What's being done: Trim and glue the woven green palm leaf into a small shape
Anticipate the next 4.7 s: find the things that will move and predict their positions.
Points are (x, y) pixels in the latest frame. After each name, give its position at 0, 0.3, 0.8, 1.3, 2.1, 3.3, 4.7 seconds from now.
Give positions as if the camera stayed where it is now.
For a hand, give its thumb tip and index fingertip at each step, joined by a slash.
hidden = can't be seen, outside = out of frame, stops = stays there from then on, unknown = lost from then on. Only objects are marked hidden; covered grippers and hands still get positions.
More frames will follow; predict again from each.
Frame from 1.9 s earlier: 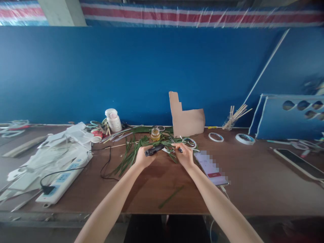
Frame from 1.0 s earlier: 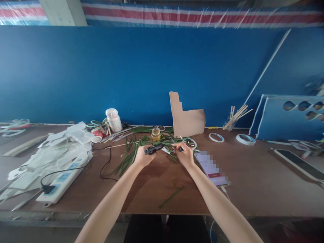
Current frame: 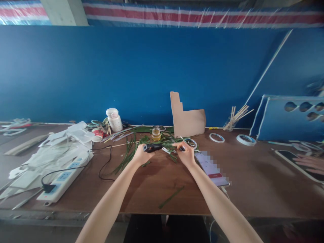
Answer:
black hot glue gun: (153, 148) (153, 148) (155, 151) (152, 150) (150, 157) stops
woven green palm leaf piece: (169, 144) (168, 144) (172, 145) (169, 162) (173, 168) stops
small white stick: (182, 138) (182, 137) (182, 138) (174, 154) (166, 157) (169, 153) (177, 142)
left hand: (153, 153)/(150, 154) (154, 153)/(150, 153) (153, 156)/(153, 155) (151, 154)/(150, 150) (149, 163)/(150, 150) (165, 176)/(165, 164) (179, 173)/(178, 156)
right hand: (179, 149)/(178, 150) (178, 149)/(179, 150) (175, 146)/(181, 146) (167, 160)/(172, 157) (171, 157)/(173, 157) (173, 154)/(173, 152) (181, 144)/(182, 144)

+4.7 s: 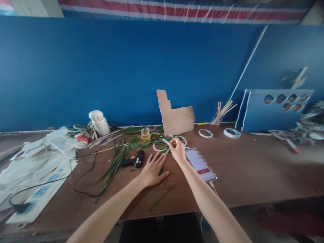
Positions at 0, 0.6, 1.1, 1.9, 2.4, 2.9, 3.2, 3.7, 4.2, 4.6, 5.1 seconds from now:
small white stick: (166, 142) (169, 137) (166, 141) (165, 146) (164, 146) (166, 147) (166, 146) (165, 149) (166, 149) (167, 149) (169, 145)
left hand: (168, 173)/(167, 156) (163, 173)/(168, 167) (169, 167)/(163, 152) (169, 166)/(163, 149) (155, 170)/(159, 163) (158, 178)/(159, 167) (156, 178)/(159, 170) (163, 180)/(164, 166) (172, 179)/(172, 162) (170, 175)/(170, 160) (166, 177)/(167, 168)
right hand: (170, 143)/(171, 144) (174, 140)/(175, 141) (170, 143)/(171, 143) (170, 148)/(168, 146) (163, 156)/(160, 155) (162, 162)/(160, 160) (162, 158)/(160, 158) (165, 150)/(162, 151) (165, 151)/(162, 151) (164, 150)/(163, 151) (156, 156)/(159, 154)

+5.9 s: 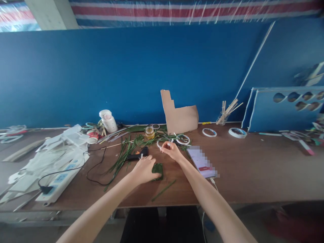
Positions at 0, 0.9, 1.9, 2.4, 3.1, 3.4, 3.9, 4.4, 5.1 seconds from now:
black hot glue gun: (143, 153) (143, 153) (143, 153) (143, 153) (143, 153) (143, 153) (142, 155) (144, 150) (152, 153)
woven green palm leaf piece: (158, 171) (156, 158) (157, 152) (158, 151) (158, 152) (158, 151) (159, 151) (163, 147) (164, 147)
left hand: (159, 171)/(156, 167) (156, 163)/(156, 153) (157, 151)/(157, 152) (154, 149)/(155, 152) (156, 151)/(154, 156) (147, 146)/(149, 146) (136, 158)/(141, 154) (143, 153)/(145, 152) (152, 158)/(153, 155)
right hand: (161, 148)/(163, 149) (159, 155)/(162, 151) (162, 153)/(163, 151) (163, 152)/(162, 151) (162, 153)/(160, 153) (163, 152)/(161, 151) (163, 151)/(162, 151) (165, 148)/(165, 147) (165, 148)/(164, 147)

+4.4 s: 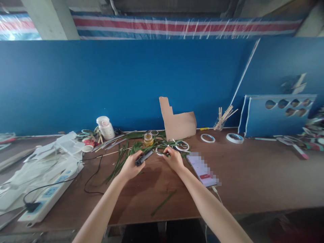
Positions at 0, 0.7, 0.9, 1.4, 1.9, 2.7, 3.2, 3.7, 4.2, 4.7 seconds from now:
black hot glue gun: (143, 159) (152, 162) (151, 162) (151, 163) (150, 162) (150, 162) (150, 162) stops
left hand: (142, 161)/(143, 160) (151, 166)/(152, 163) (151, 166)/(151, 163) (150, 166)/(150, 163) (150, 165)/(151, 161) (150, 166)/(151, 163) (150, 166)/(151, 163) (150, 165)/(150, 164) (150, 164)/(150, 163) (149, 164)/(150, 160)

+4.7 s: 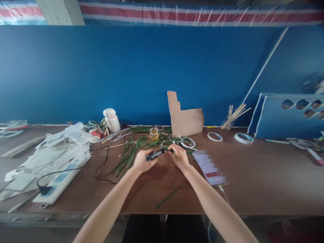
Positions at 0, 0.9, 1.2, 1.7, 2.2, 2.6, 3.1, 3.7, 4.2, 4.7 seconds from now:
woven green palm leaf piece: (169, 150) (169, 150) (169, 150) (170, 149) (170, 148) (166, 153) (167, 159) (166, 160) stops
left hand: (155, 159)/(156, 155) (153, 158)/(153, 157) (154, 157)/(152, 158) (153, 157)/(152, 158) (149, 156)/(149, 156) (147, 159)/(146, 153) (146, 162)/(145, 155) (172, 175)/(170, 162) stops
right hand: (172, 152)/(169, 151) (172, 152)/(169, 151) (173, 152)/(169, 151) (172, 152)/(170, 151) (169, 150)/(172, 148) (167, 152)/(171, 148) (167, 155)/(171, 153) (168, 155)/(172, 154) (164, 155)/(165, 154) (164, 155)/(164, 155)

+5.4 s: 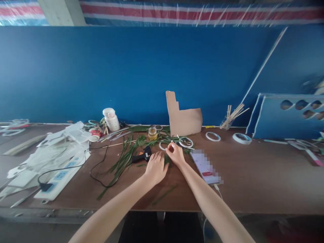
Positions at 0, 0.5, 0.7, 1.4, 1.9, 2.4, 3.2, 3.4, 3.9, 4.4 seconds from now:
woven green palm leaf piece: (167, 160) (167, 160) (165, 167) stops
left hand: (168, 164)/(166, 156) (168, 167)/(163, 156) (165, 169)/(165, 161) (163, 173)/(163, 164) (163, 172)/(163, 164) (164, 173)/(163, 164) (162, 173)/(165, 169) stops
right hand: (168, 149)/(168, 150) (167, 149)/(168, 151) (166, 150)/(167, 151) (163, 158)/(165, 156) (171, 149)/(169, 150) (161, 159)/(164, 156) (162, 159)/(164, 156) (162, 159)/(164, 156) (162, 159)/(164, 156) (165, 154)/(166, 153)

